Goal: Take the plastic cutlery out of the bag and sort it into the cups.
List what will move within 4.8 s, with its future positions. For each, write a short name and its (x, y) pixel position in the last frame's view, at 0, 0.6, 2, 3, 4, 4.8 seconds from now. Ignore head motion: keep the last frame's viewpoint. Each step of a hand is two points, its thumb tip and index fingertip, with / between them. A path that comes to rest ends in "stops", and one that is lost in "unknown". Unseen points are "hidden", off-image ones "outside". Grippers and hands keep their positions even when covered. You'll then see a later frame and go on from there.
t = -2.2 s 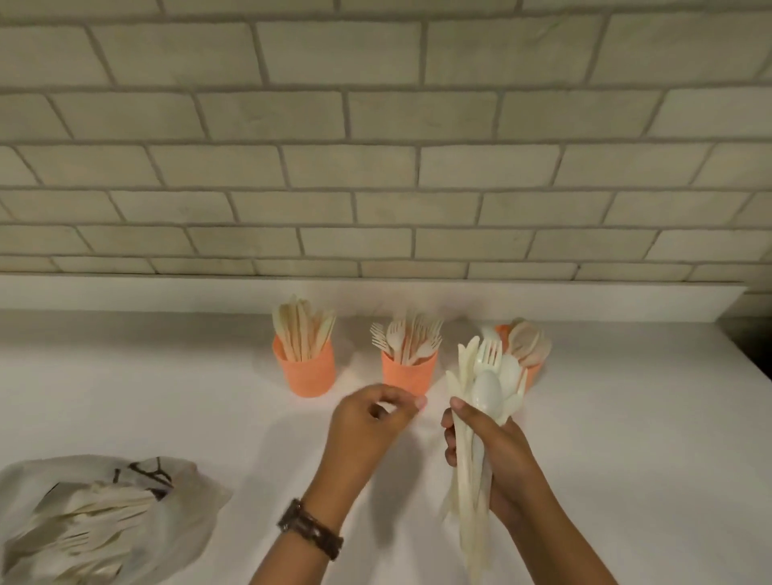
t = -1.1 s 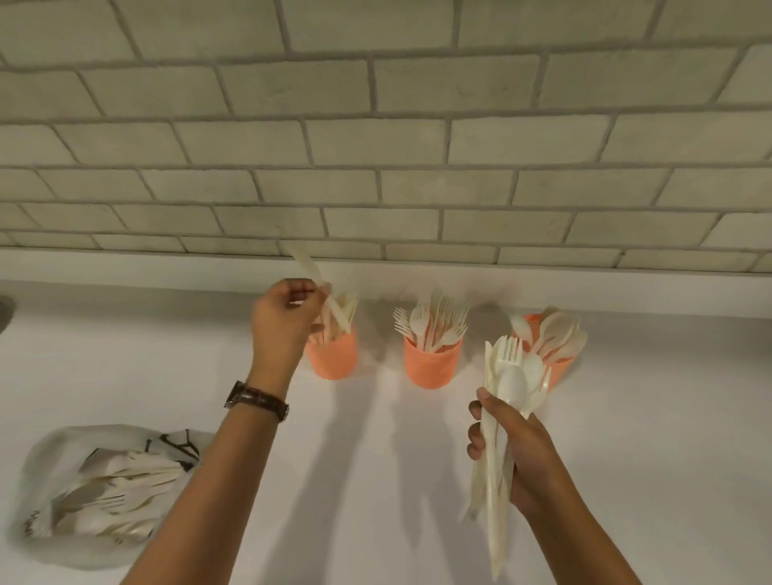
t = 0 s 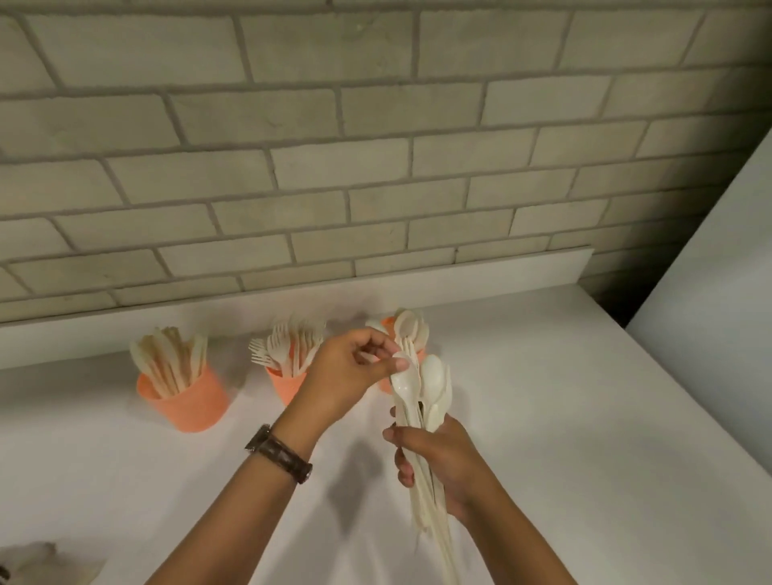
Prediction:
bunch of mixed plastic cutlery: (425, 446) (498, 425) (408, 459) (384, 459) (380, 464) (351, 467)
white plastic spoon: (414, 422) (385, 327) hidden hidden hidden hidden
white plastic fork: (415, 398) (470, 393) (290, 353) hidden hidden hidden
bunch of plastic knives: hidden hidden hidden (370, 444) (357, 450) (330, 452)
white plastic spoon: (432, 410) (503, 398) (412, 425) (390, 424) (386, 428) (355, 432)
left hand: (407, 361)/(401, 351) (369, 306)/(366, 303) (291, 342)/(256, 317) (380, 432)/(382, 430) (347, 433)/(365, 437) (339, 436)/(345, 436)
right hand: (383, 440)/(385, 422) (461, 409)/(461, 403) (366, 439)/(370, 442) (372, 400)/(344, 419) (362, 409)/(340, 431) (331, 412)/(314, 426)

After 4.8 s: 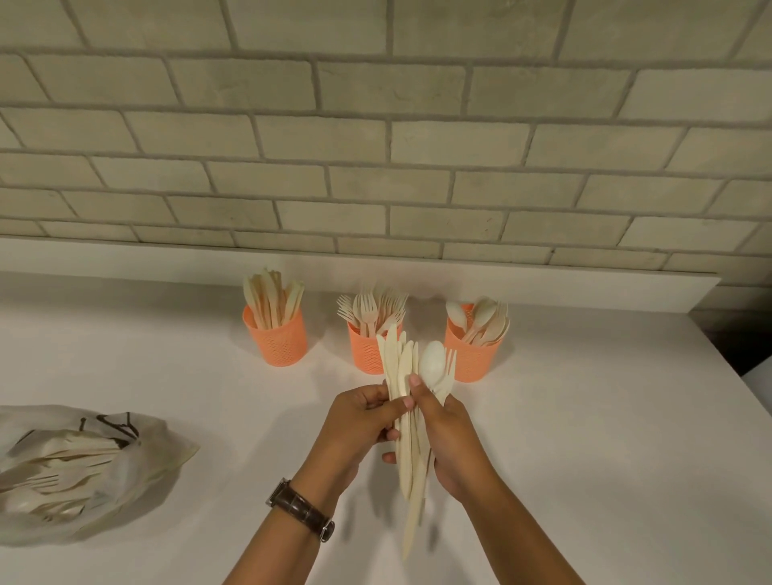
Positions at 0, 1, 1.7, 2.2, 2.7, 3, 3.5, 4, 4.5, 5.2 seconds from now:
bunch of mixed plastic cutlery: (417, 428) (405, 426) (415, 431) (452, 440) (508, 461) (544, 457) (512, 451) (464, 452) (538, 463) (479, 463)
bunch of plastic knives: (401, 410) (244, 278) (251, 293) hidden hidden hidden hidden hidden hidden hidden
white plastic spoon: (427, 398) (409, 388) (409, 391) (442, 394) (456, 338) (463, 301) hidden hidden hidden hidden
white plastic spoon: hidden hidden hidden hidden (505, 455) (538, 449) (507, 438) (451, 430) (466, 285) hidden
white plastic fork: hidden (413, 405) (424, 409) (458, 417) (514, 435) (552, 428) (518, 422) (466, 422) (544, 440) (475, 427)
white plastic knife: hidden hidden hidden hidden hidden hidden hidden hidden (528, 497) (483, 506)
left hand: (412, 397)/(418, 399) (256, 274)/(256, 277) (294, 307)/(289, 290) (449, 377)/(431, 351) (442, 324)/(454, 323) (456, 287)/(455, 300) (477, 374)/(478, 381) (442, 390)/(444, 398) (451, 255)/(449, 259) (457, 378)/(463, 385)
right hand: (408, 374)/(389, 383) (395, 365)/(378, 382) (456, 357)/(390, 378) (461, 361)/(411, 410) (518, 379)/(466, 407) (577, 374)/(513, 399) (524, 364)/(476, 377) (463, 371)/(425, 369) (551, 388)/(511, 390) (453, 422)/(426, 408)

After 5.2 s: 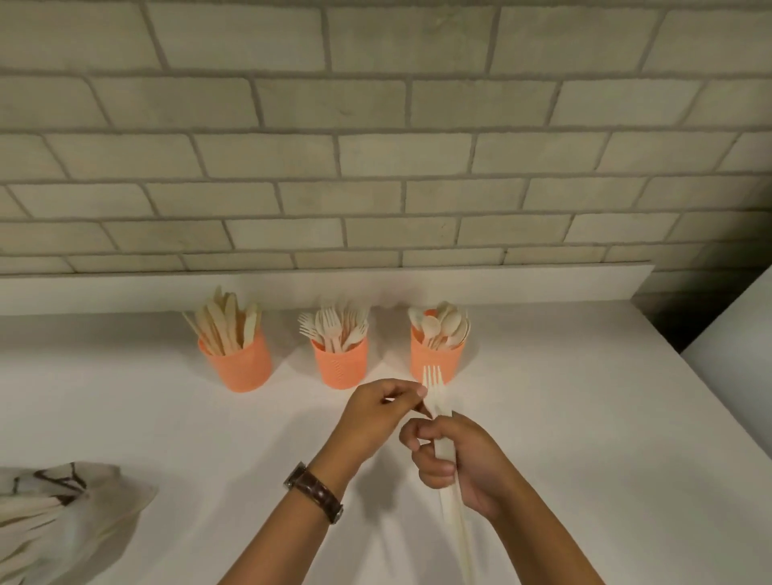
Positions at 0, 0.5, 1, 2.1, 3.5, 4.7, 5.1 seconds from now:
translucent plastic bag: (63, 521) (63, 521) (63, 521) (63, 521) outside outside outside
white plastic fork: (443, 434) (319, 339) (336, 330) hidden hidden hidden hidden
white plastic knife: (456, 513) (415, 466) (463, 474) (190, 327) hidden hidden hidden
bunch of mixed plastic cutlery: hidden hidden hidden hidden outside (471, 449) (539, 413)
white plastic spoon: hidden hidden hidden hidden hidden (422, 546) (497, 511)
white plastic spoon: hidden hidden hidden hidden hidden (471, 387) (550, 356)
white plastic spoon: hidden hidden hidden hidden hidden (501, 425) (577, 394)
left hand: (423, 386)/(429, 393) (292, 319)/(295, 318) (328, 324)/(325, 320) outside outside (394, 446)/(400, 449) (505, 538)/(489, 506)
right hand: (421, 432)/(394, 421) (436, 376)/(403, 406) (433, 391)/(456, 420) (188, 321)/(209, 284) (6, 513)/(4, 504) (460, 406)/(448, 383) (536, 372)/(525, 351)

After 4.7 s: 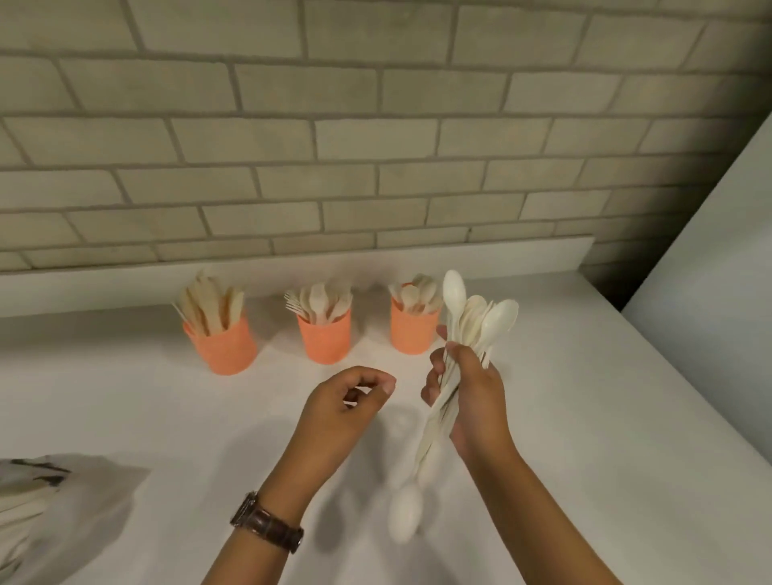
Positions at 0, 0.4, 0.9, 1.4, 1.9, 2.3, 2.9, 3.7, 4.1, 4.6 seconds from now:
bunch of mixed plastic cutlery: (456, 380) (510, 344) (487, 348) (509, 403) (508, 401) (495, 398) (497, 394) (494, 412) (494, 410) (472, 421)
white plastic spoon: (421, 464) (483, 425) (395, 368) (410, 267) hidden hidden hidden hidden hidden hidden
white plastic spoon: (452, 328) (516, 296) (478, 305) (490, 363) (485, 356) (428, 291) (413, 293) hidden hidden hidden
white plastic spoon: (480, 356) (539, 325) (509, 325) (520, 375) (516, 366) (504, 366) (501, 361) (395, 257) (404, 288) hidden
white plastic fork: hidden hidden hidden hidden hidden hidden hidden (497, 386) (496, 383) (468, 388)
left hand: (390, 382)/(396, 384) (491, 440)/(475, 425) (384, 372)/(384, 357) (399, 254)/(400, 258) (444, 300)/(446, 302) (404, 269)/(406, 269) (421, 293)/(400, 268) (366, 220)/(367, 219) (393, 269)/(398, 267) (448, 326)/(450, 319)
right hand: (444, 345)/(432, 327) (505, 310)/(495, 294) (474, 321)/(463, 311) (492, 372)/(475, 362) (489, 367)/(474, 358) (476, 362)/(459, 358) (476, 359)/(462, 356) (466, 378)/(450, 376) (466, 374)/(454, 372) (438, 378)/(428, 382)

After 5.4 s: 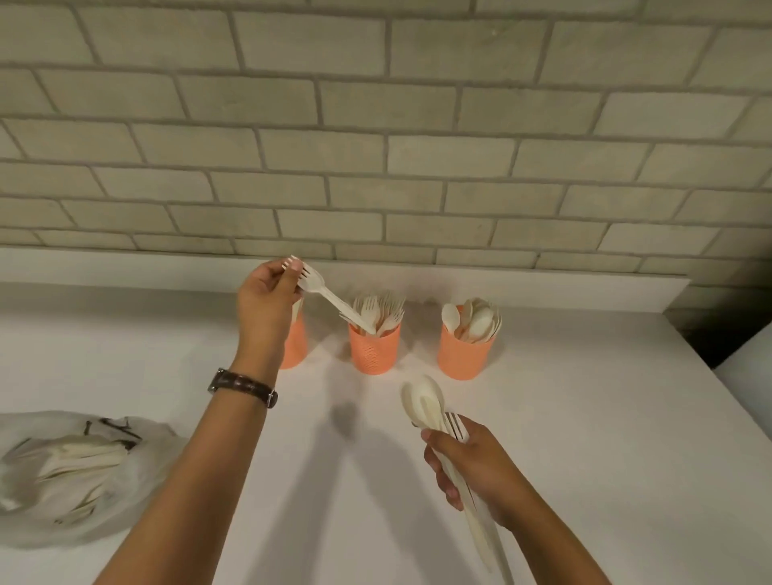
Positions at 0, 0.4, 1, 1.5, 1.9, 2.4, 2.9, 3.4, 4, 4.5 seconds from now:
bunch of mixed plastic cutlery: (458, 470) (459, 455) (464, 462) (458, 447) (462, 443) (462, 441) (418, 426) (414, 429) (315, 437) (326, 431)
white plastic fork: (337, 299) (360, 315) hidden hidden hidden hidden hidden hidden hidden hidden
white plastic fork: (474, 476) (475, 463) (468, 467) (415, 305) (367, 311) hidden hidden hidden hidden hidden
white plastic knife: hidden hidden hidden (461, 441) (464, 435) (466, 439) (411, 407) (255, 304) hidden hidden
white plastic spoon: hidden hidden hidden hidden hidden hidden hidden (404, 409) (293, 413) (294, 373)
left hand: (297, 261)/(301, 264) (353, 317)/(347, 294) (457, 407)/(451, 402) (374, 256)/(380, 262) (351, 271)/(351, 276) (450, 377)/(451, 362) (390, 366)/(392, 360) (233, 278)/(234, 278) (311, 386)/(316, 368) (306, 340)/(307, 335)
right hand: (423, 434)/(420, 437) (427, 422)/(426, 425) (420, 436)/(422, 427) (428, 429)/(423, 424) (434, 421)/(430, 420) (431, 417)/(431, 418) (393, 421)/(401, 425) (391, 419)/(396, 425) (297, 422)/(300, 436) (332, 395)/(315, 420)

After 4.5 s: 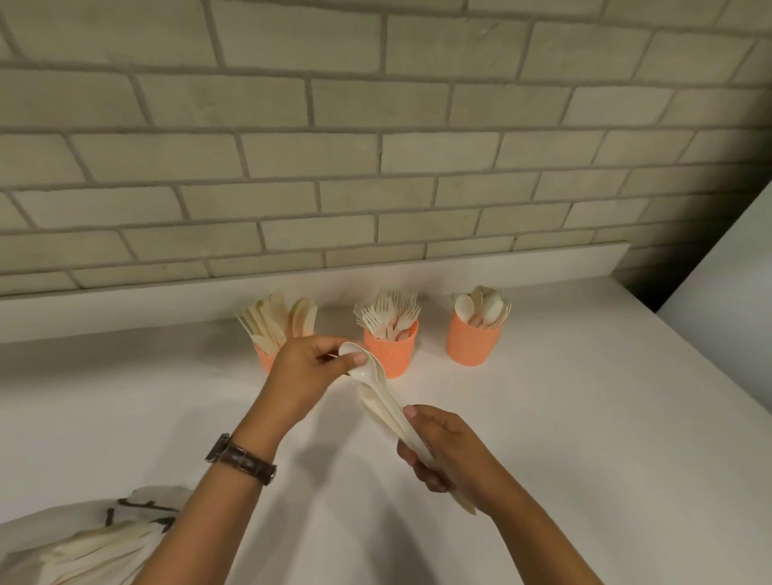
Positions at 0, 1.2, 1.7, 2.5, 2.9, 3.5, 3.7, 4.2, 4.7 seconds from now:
translucent plastic bag: (90, 540) (90, 540) (90, 540) (90, 540) (90, 540) (90, 540) (90, 540) (90, 540) outside
bunch of mixed plastic cutlery: (414, 444) (542, 408) (395, 431) hidden hidden hidden hidden hidden hidden
white plastic spoon: (382, 392) (514, 309) hidden hidden hidden hidden hidden hidden hidden
white plastic knife: hidden (544, 408) (392, 428) (269, 323) hidden hidden hidden hidden hidden
white plastic spoon: hidden (527, 396) (396, 431) (402, 415) (468, 325) (489, 305) hidden hidden hidden
left hand: (365, 356)/(370, 350) (505, 337)/(512, 330) (373, 415)/(362, 414) (264, 294)/(251, 289) (324, 337)/(325, 325) (252, 441)/(267, 434) (101, 538)/(118, 528) outside outside
right hand: (406, 406)/(400, 436) (540, 386)/(518, 396) (389, 427)/(382, 424) (403, 401)/(395, 412) (463, 331)/(479, 308) (479, 316)/(499, 270) (442, 327)/(442, 300) outside outside/(56, 531)

